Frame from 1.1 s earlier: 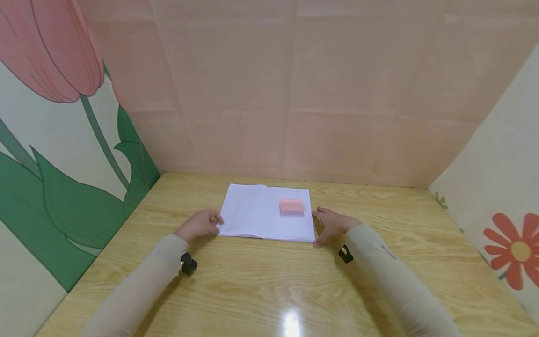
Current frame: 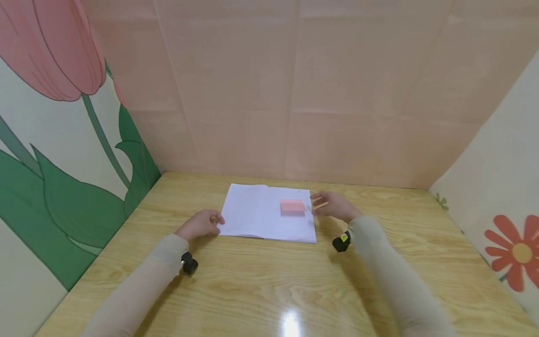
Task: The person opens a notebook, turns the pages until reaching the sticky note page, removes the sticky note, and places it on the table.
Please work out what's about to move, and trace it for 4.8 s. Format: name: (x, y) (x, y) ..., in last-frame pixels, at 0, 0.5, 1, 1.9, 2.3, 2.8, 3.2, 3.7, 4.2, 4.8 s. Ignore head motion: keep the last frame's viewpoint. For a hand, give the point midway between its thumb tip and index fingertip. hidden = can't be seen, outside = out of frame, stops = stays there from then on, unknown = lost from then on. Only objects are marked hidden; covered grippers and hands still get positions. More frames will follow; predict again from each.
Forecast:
pink sticky note: (292, 206) (292, 206) (292, 205) (292, 202) (292, 203) (293, 203) (293, 204) (300, 186) (322, 186) (326, 208)
right hand: (322, 205) (315, 211) (314, 211) (314, 208) (313, 208) (313, 209) (314, 209) (322, 194) (344, 194) (348, 215)

